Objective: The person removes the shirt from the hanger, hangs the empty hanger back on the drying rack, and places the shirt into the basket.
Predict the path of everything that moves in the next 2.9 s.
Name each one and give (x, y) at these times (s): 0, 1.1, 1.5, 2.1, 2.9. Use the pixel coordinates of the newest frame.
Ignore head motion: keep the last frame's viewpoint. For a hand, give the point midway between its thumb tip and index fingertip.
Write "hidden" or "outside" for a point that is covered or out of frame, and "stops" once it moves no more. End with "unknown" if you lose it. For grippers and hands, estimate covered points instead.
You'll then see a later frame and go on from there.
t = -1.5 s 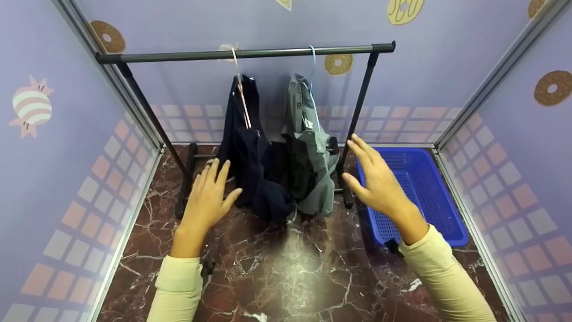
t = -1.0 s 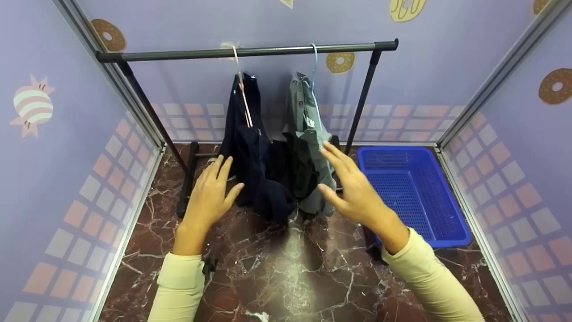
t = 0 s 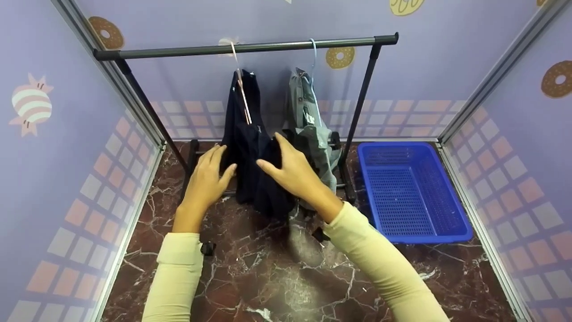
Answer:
dark navy shirt: (255, 161) (255, 157) (257, 156) (260, 158) (268, 165)
pink hanger: (243, 92) (245, 99) (245, 98) (247, 100) (265, 108)
left hand: (227, 151) (232, 151) (238, 150) (235, 145) (224, 124)
right hand: (265, 142) (272, 134) (271, 132) (283, 131) (312, 142)

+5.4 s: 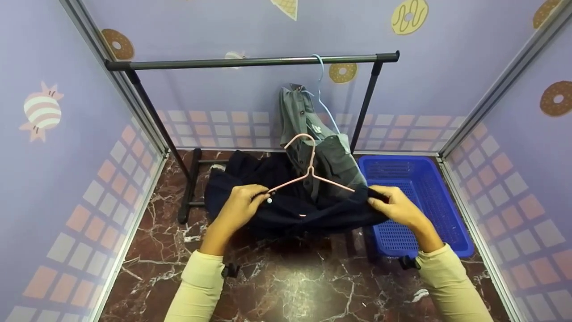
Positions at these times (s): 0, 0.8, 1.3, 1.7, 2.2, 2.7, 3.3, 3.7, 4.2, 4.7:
pink hanger: (309, 188) (311, 190) (308, 191) (311, 189) (311, 186) (309, 184) (310, 186) (310, 186) (300, 180) (295, 177)
left hand: (267, 190) (268, 192) (266, 197) (268, 191) (281, 181) (296, 174) (305, 173) (305, 171) (294, 165) (287, 162)
right hand: (362, 195) (356, 198) (354, 198) (355, 198) (355, 196) (353, 195) (352, 193) (350, 191) (360, 190) (367, 188)

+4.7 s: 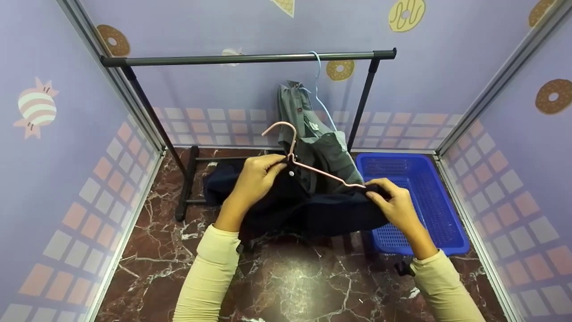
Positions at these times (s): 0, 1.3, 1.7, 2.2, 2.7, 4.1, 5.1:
dark navy shirt: (288, 207) (289, 211) (289, 212) (290, 213) (293, 214) (285, 211) (279, 220)
pink hanger: (292, 174) (293, 173) (293, 174) (297, 174) (307, 176) (344, 164) (359, 156)
left hand: (284, 159) (283, 158) (283, 158) (287, 159) (297, 160) (262, 153) (275, 183)
right hand: (364, 185) (345, 211) (362, 205) (365, 187) (345, 190) (380, 183) (391, 185)

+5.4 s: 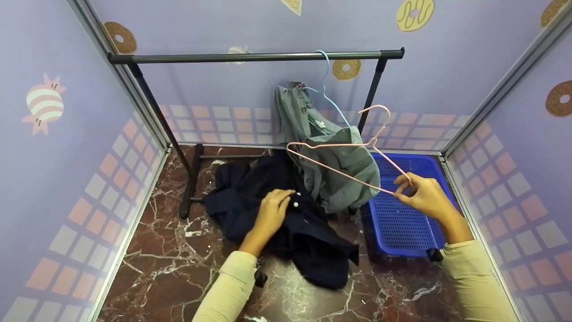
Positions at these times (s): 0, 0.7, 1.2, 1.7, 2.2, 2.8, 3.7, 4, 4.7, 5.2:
pink hanger: (360, 157) (353, 163) (350, 160) (344, 157) (336, 156) (321, 147) (264, 109) (237, 102) (218, 106) (218, 107)
left hand: (290, 190) (301, 202) (280, 174) (233, 117) (191, 59) (186, 54) stops
right hand: (391, 188) (385, 192) (383, 192) (379, 192) (371, 194) (360, 185) (301, 150) (275, 140) (254, 143) (252, 149)

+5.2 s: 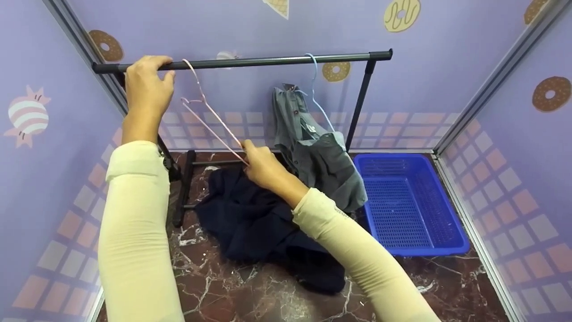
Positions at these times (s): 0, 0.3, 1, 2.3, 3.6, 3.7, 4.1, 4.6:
left hand: (170, 60) (172, 57) (227, 76) (286, 153) (237, 185) (231, 185) (230, 189) (241, 192)
right hand: (243, 154) (248, 158) (286, 169) (309, 209) (306, 233) (307, 232) (313, 223) (310, 218)

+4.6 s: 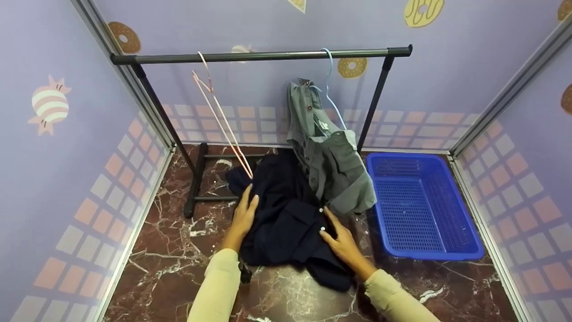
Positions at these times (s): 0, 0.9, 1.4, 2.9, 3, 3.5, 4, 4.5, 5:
dark navy shirt: (290, 222) (296, 223) (302, 223) (334, 205) (338, 203) (360, 195) (401, 172) (451, 164) (423, 187)
left hand: (252, 187) (277, 192) (287, 193) (319, 183) (323, 182) (349, 180) (394, 156) (443, 137) (415, 150)
right hand: (320, 215) (311, 201) (311, 196) (344, 185) (349, 184) (382, 180) (434, 160) (488, 144) (444, 154)

